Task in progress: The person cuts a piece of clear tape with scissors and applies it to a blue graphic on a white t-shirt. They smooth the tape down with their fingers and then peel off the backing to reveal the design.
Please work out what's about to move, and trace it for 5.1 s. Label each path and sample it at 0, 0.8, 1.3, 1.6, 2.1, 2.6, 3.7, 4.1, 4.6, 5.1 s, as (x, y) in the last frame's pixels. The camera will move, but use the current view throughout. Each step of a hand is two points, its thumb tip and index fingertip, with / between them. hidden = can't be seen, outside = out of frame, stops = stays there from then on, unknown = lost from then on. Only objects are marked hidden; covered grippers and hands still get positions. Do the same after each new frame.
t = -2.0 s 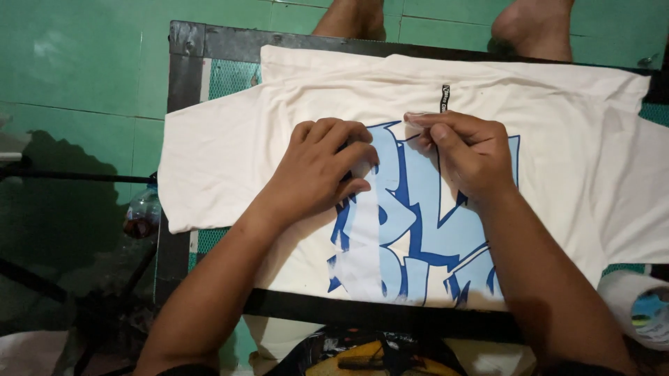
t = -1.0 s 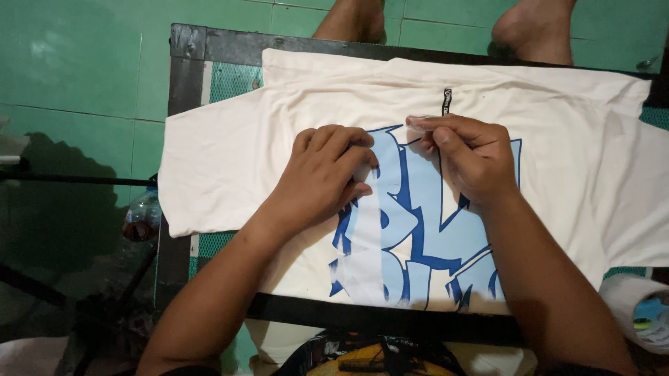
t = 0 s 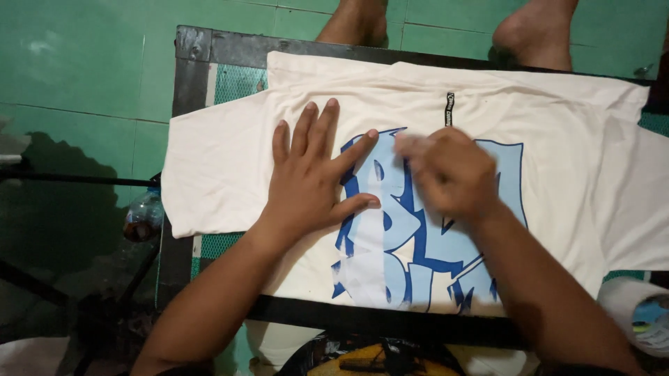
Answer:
piece of clear tape: (409, 145) (384, 175) (386, 175) (397, 162) (422, 136) (421, 137) (386, 168) (393, 155) (390, 169) (388, 170)
left hand: (381, 203)/(374, 132) (383, 209)/(372, 128) (384, 210)/(374, 128) (385, 211)/(375, 128) (385, 203)/(376, 172) (378, 197)/(364, 180) (360, 174)/(364, 166) (359, 176)/(363, 166) (385, 210)/(375, 133) (382, 208)/(374, 131)
right hand: (417, 158)/(402, 159) (376, 185)/(372, 171) (383, 185)/(376, 171) (412, 166)/(395, 153) (436, 143)/(422, 137) (437, 147)/(425, 135) (381, 197)/(374, 170) (385, 193)/(378, 158) (386, 195)/(379, 170) (368, 216)/(377, 165)

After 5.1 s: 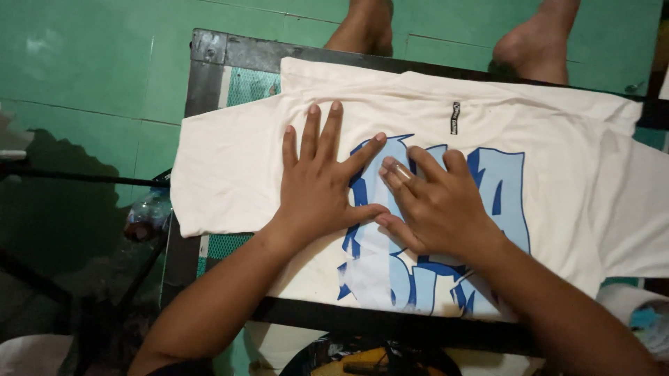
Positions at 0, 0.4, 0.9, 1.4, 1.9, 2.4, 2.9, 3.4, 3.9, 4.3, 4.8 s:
piece of clear tape: (395, 171) (406, 161) (435, 98) (442, 115) (426, 178) (424, 169) (404, 174) (408, 168) (394, 171) (401, 176) (403, 176)
left hand: (387, 210)/(382, 133) (391, 216)/(384, 133) (385, 235)/(383, 139) (381, 247)/(381, 138) (377, 282)/(387, 166) (403, 172)/(411, 155) (381, 164)/(392, 149) (395, 164)/(391, 154) (379, 156)/(380, 168) (388, 164)/(387, 174) (394, 170)/(387, 158)
right hand: (376, 216)/(385, 167) (427, 175)/(401, 156) (380, 160)/(432, 89) (383, 178)/(440, 106) (399, 220)/(421, 170) (419, 226)/(410, 168) (404, 243)/(395, 193) (421, 233)/(399, 164) (408, 251)/(391, 169) (430, 206)/(401, 175) (438, 225)/(409, 167)

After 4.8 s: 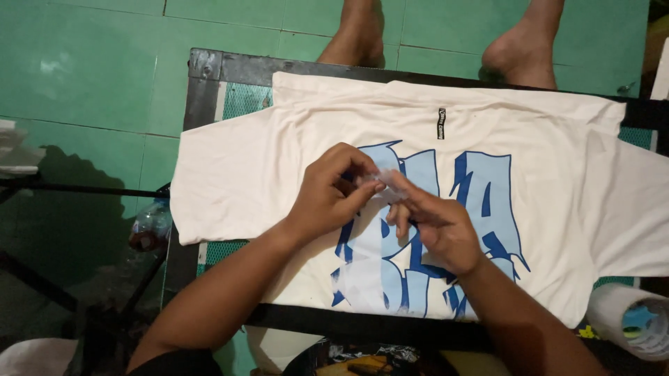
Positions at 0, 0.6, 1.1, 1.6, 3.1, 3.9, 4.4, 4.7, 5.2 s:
piece of clear tape: (390, 186) (389, 192) (393, 196) (392, 190) (399, 205) (384, 179) (399, 203) (400, 198) (392, 205)
left hand: (381, 181)/(374, 169) (372, 179)/(380, 182) (383, 193)/(383, 192) (383, 184)/(376, 187) (394, 213)/(390, 218) (370, 175)/(371, 181) (392, 213)/(379, 200) (388, 206)/(382, 192) (392, 211)/(385, 189)
right hand: (424, 233)/(397, 177) (441, 222)/(393, 195) (433, 205)/(402, 194) (399, 231)/(384, 190) (448, 182)/(411, 200) (476, 164)/(481, 147) (396, 217)/(402, 183) (401, 207)/(407, 182) (390, 206)/(389, 204)

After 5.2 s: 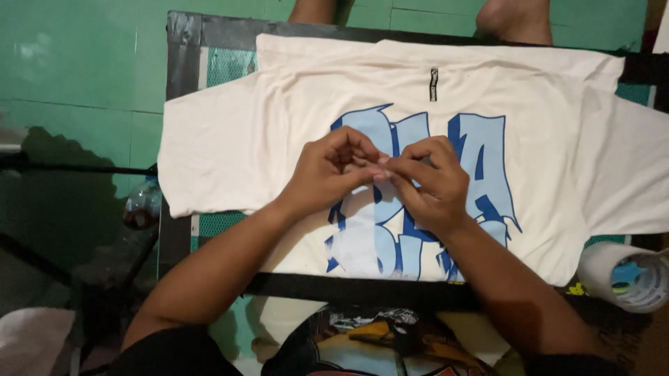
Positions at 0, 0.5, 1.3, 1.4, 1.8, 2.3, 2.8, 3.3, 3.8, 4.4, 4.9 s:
piece of clear tape: (385, 166) (378, 173) hidden hidden hidden hidden hidden (496, 220) (502, 214) (518, 208) hidden
left hand: (384, 172)/(377, 150) (377, 167)/(367, 147) (366, 166)/(360, 154) (370, 172)/(365, 161) (368, 169)/(366, 154) (390, 212)/(395, 201) (422, 261)/(404, 257) (419, 223)/(416, 213) (430, 234)/(437, 215) (424, 239)/(414, 220) (349, 88)/(358, 65)
right hand: (383, 168)/(381, 166) (376, 193)/(437, 142) (468, 135)/(459, 129) (465, 135)/(485, 96) (433, 138)/(453, 151) (440, 135)/(430, 140) (492, 252)/(477, 214) (483, 239)/(486, 201) (476, 234)/(484, 195) (513, 216)/(521, 182) (530, 133)/(512, 99)

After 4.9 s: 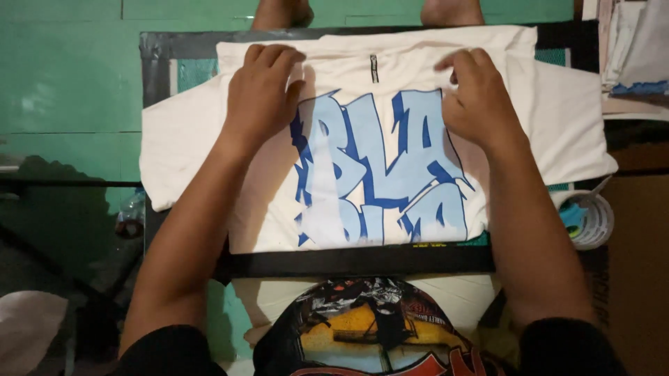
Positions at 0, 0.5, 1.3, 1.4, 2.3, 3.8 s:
white t-shirt with blue graphic: (369, 144) (369, 143) (374, 125) (374, 107) (372, 131) (370, 137)
left hand: (298, 77)/(302, 56) (294, 63)/(295, 57) (276, 18)/outside outside (292, 244)/(290, 243) (388, 248)/(385, 247)
right hand: (461, 97)/(441, 70) (452, 55)/(453, 54) (493, 3)/(501, 1) outside (473, 236)/(462, 210) (404, 256)/(409, 241)

